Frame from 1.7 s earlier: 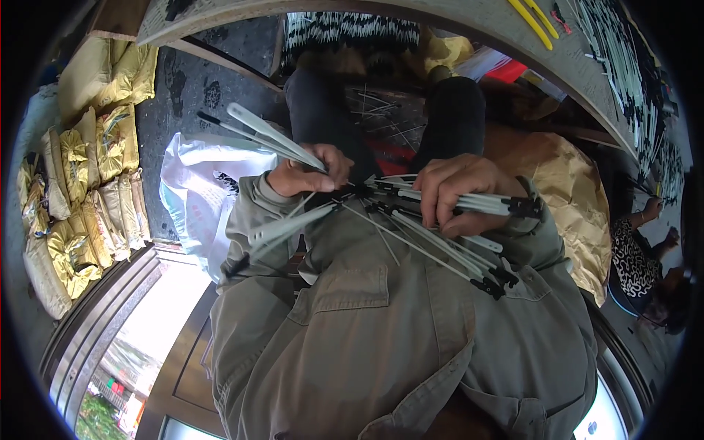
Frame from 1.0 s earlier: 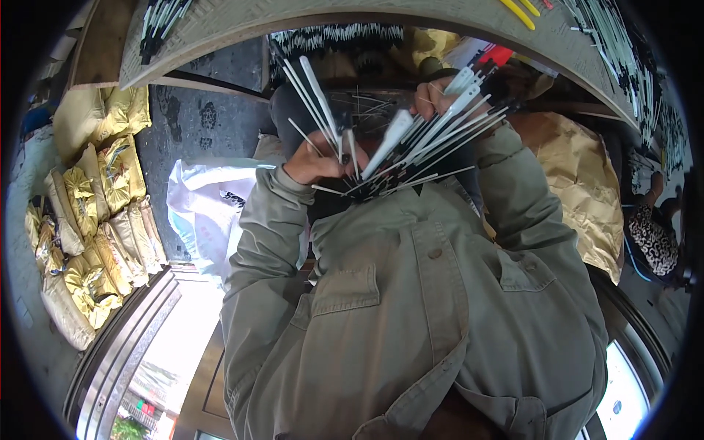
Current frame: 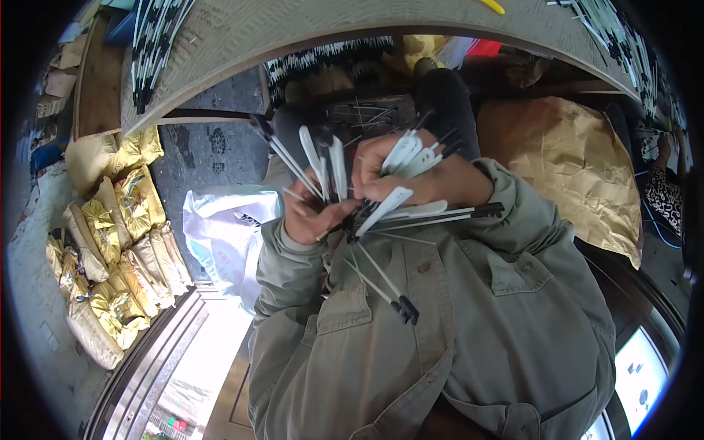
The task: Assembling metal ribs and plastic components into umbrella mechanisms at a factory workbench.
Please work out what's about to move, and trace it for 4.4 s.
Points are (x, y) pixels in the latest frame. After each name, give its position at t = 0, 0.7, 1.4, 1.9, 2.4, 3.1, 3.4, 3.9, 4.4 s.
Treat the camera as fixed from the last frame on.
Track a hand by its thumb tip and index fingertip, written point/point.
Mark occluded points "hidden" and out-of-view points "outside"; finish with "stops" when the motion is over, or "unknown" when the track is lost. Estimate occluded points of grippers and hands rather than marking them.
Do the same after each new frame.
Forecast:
white and black umbrella rib assembly: (357, 203) (350, 206) (347, 210) (351, 213) (359, 217) (357, 227) (369, 222) (372, 223) (337, 204)
left hand: (350, 201)/(340, 173) (323, 204)/(316, 192) (325, 204)/(317, 201) (338, 208)/(331, 204) (332, 221)/(335, 199) (315, 206)/(315, 198) (343, 214)/(343, 197) (354, 220)/(358, 210) (329, 215)/(329, 192)
right hand: (371, 196)/(383, 195) (354, 198)/(360, 200) (354, 198)/(357, 202) (354, 196)/(357, 197) (363, 205)/(368, 204) (376, 229)/(387, 222) (372, 214)/(380, 210) (361, 192)/(369, 194) (320, 193)/(345, 184)

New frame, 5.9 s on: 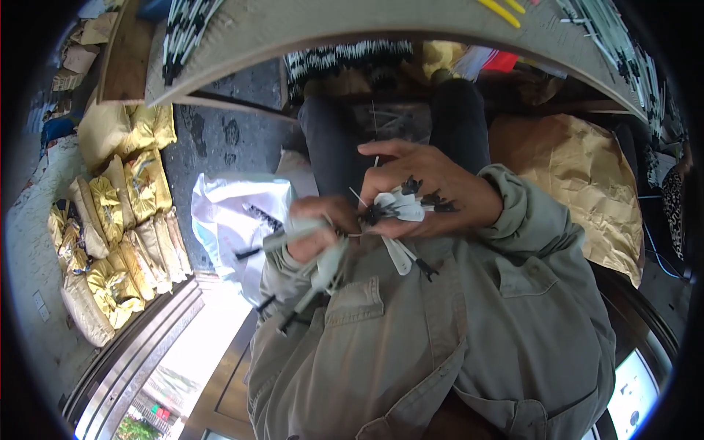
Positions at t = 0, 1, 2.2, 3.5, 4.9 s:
white and black umbrella rib assembly: (361, 225) (321, 191) (381, 220) (387, 227) (384, 229)
black plastic umbrella hub: hidden outside (390, 206) (393, 214) (386, 220)
left hand: (338, 233)/(349, 234) (320, 208)/(311, 198) (379, 228)/(387, 204) (391, 235)/(374, 219) (378, 241)/(376, 213)
right hand: (382, 226)/(376, 198) outside (447, 185)/(388, 141) (401, 207)/(396, 203) (398, 238)/(396, 198)

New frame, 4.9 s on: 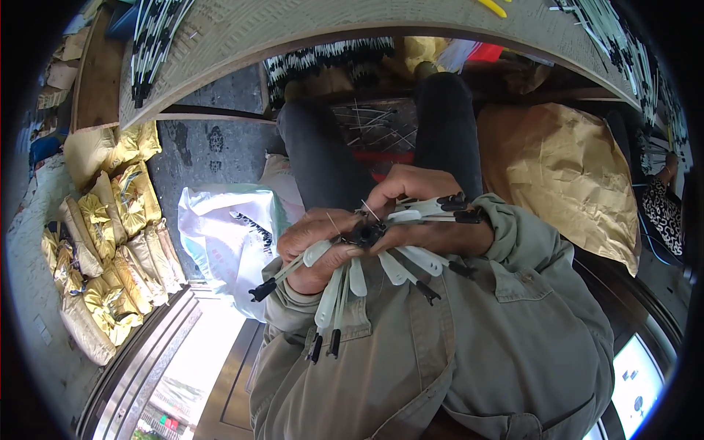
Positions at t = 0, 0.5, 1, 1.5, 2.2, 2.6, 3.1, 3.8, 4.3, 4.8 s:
white and black umbrella rib assembly: (365, 242) (368, 259) (372, 255) (365, 245) (326, 194) (357, 187) (336, 225) (344, 252) (348, 240) (319, 166)
black plastic umbrella hub: (367, 232) (377, 253) (381, 252) (368, 244) (334, 192) (366, 188) (339, 223) (343, 249) (349, 240) (320, 180)
yellow-handled cutting pliers: (492, 5) (492, 5) (492, 5) (492, 5) (492, 5) (492, 5) (492, 5) (492, 5) (492, 5) outside
left hand: (360, 254)/(357, 225) (361, 264)/(359, 239) (359, 250)/(355, 241) (353, 232)/(345, 221) (340, 213)/(308, 179) (350, 203)/(344, 173) (355, 246)/(341, 194) (376, 261)/(354, 227) (381, 245)/(358, 217) (346, 183)/(332, 169)
right hand: (380, 252)/(376, 210) (395, 263)/(378, 240) (399, 267)/(381, 240) (387, 263)/(363, 222) (340, 212)/(346, 178) (362, 213)/(375, 171) (406, 214)/(367, 175) (370, 251)/(362, 235) (366, 231)/(368, 221) outside

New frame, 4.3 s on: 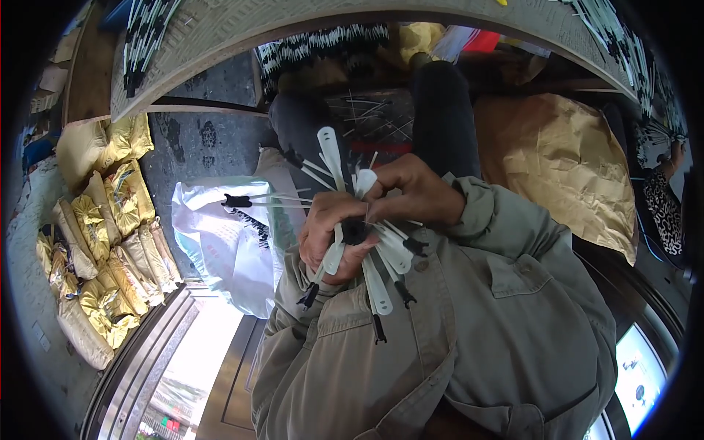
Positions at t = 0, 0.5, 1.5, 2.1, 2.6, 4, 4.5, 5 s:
white and black umbrella rib assembly: (352, 231) (320, 155) (353, 210) (353, 216) (362, 232) (346, 217) (346, 223) (347, 223)
black plastic umbrella hub: (353, 230) (321, 169) (348, 210) (349, 213) (359, 230) (346, 219) (343, 223) (342, 224)
yellow-handled cutting pliers: (502, 2) outside (445, 162) (423, 183) (436, 227) (415, 182) stops
left hand: (386, 235)/(362, 206) (348, 172)/(334, 158) (370, 207)/(368, 186) (373, 211)/(367, 191) (391, 263)/(390, 205) (389, 234)/(364, 174) (387, 237)/(361, 174) (390, 239)/(362, 180)
right hand: (370, 221)/(372, 211) outside (430, 128)/(423, 120) (446, 182)/(442, 168) (472, 234)/(442, 237) (422, 166)/(419, 165) (425, 151)/(425, 160) (424, 177)/(417, 164)

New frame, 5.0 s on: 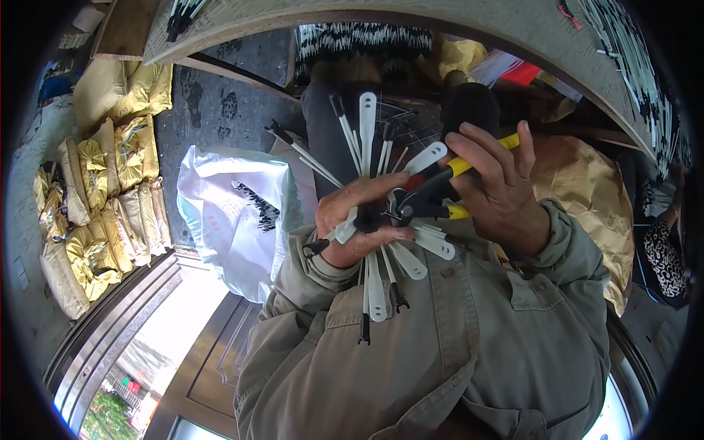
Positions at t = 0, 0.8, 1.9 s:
black plastic umbrella hub: (367, 218) (351, 222) (373, 212)
yellow-handled cutting pliers: (451, 187) (448, 220) (443, 201)
left hand: (412, 242)/(397, 178) (391, 254)/(385, 195) (407, 237)/(392, 184)
right hand: (455, 188)/(452, 174) (471, 269)/(447, 205) (465, 208)/(459, 186)

